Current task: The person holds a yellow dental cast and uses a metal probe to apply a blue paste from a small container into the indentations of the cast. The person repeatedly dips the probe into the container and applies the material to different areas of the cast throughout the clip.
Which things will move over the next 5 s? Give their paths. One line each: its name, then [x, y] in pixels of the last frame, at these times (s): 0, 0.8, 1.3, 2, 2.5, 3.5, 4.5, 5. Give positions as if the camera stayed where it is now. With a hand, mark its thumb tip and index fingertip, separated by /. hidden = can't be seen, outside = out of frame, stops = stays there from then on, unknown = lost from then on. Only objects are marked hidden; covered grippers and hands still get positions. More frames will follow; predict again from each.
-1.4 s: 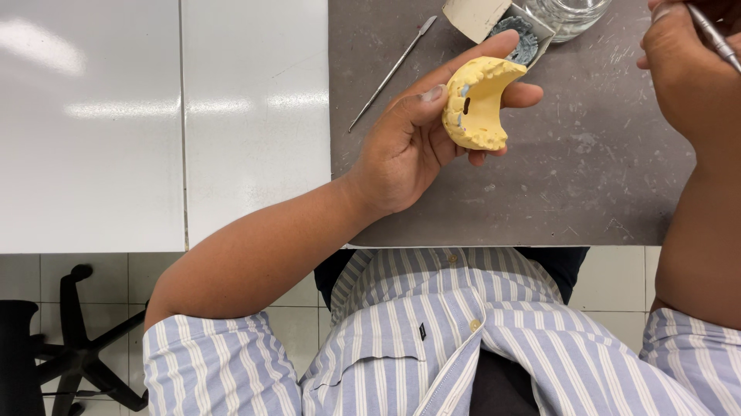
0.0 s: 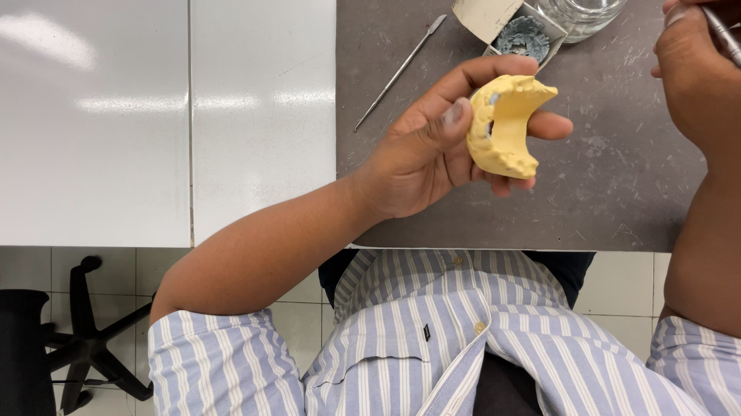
yellow dental cast: [505, 126] [472, 59] [431, 44] [425, 55] [437, 50] [453, 49] [436, 108] [440, 110]
metal dental probe: [722, 35] [688, 89] [541, 108] [599, 167] [590, 134] [726, 55] [539, 137] [575, 152]
small cardboard box of blue paste: [522, 37] [522, 37] [514, 40] [490, 110] stops
left hand: [463, 111]/[509, 79] [471, 92]/[432, 45] [416, 65]/[398, 19] [410, 75]/[400, 25] [422, 67]/[415, 24] [445, 65]/[437, 10] [425, 146]/[414, 78] [431, 143]/[422, 75]
right hand: [669, 22]/[660, 9] [672, 80]/[672, 56] [512, 126]/[521, 107] [559, 157]/[573, 156] [537, 128]/[542, 127] [695, 20]/[694, 28] [535, 150]/[535, 141] [555, 152]/[575, 138]

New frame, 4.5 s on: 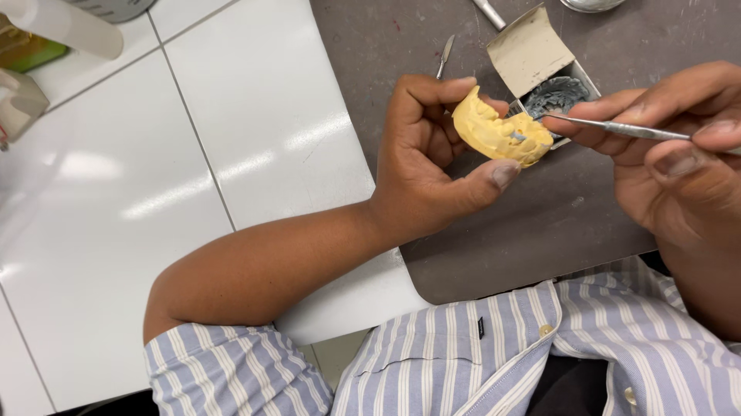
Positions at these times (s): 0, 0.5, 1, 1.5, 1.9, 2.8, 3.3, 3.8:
yellow dental cast: [500, 131] [508, 132] [510, 144] stops
metal dental probe: [660, 134] [719, 140] [710, 152] [686, 153] [685, 151] [683, 154] [683, 156] [686, 150]
left hand: [501, 174]/[463, 106] [510, 170]/[473, 101] [510, 183]/[477, 112] [511, 188]/[478, 114] stops
right hand: [653, 146]/[662, 145] [682, 142]/[720, 127] [676, 157]/[713, 141] [664, 160]/[697, 141] [666, 161]/[694, 142] [666, 159]/[696, 142] [663, 161]/[693, 145] [672, 152]/[697, 139]

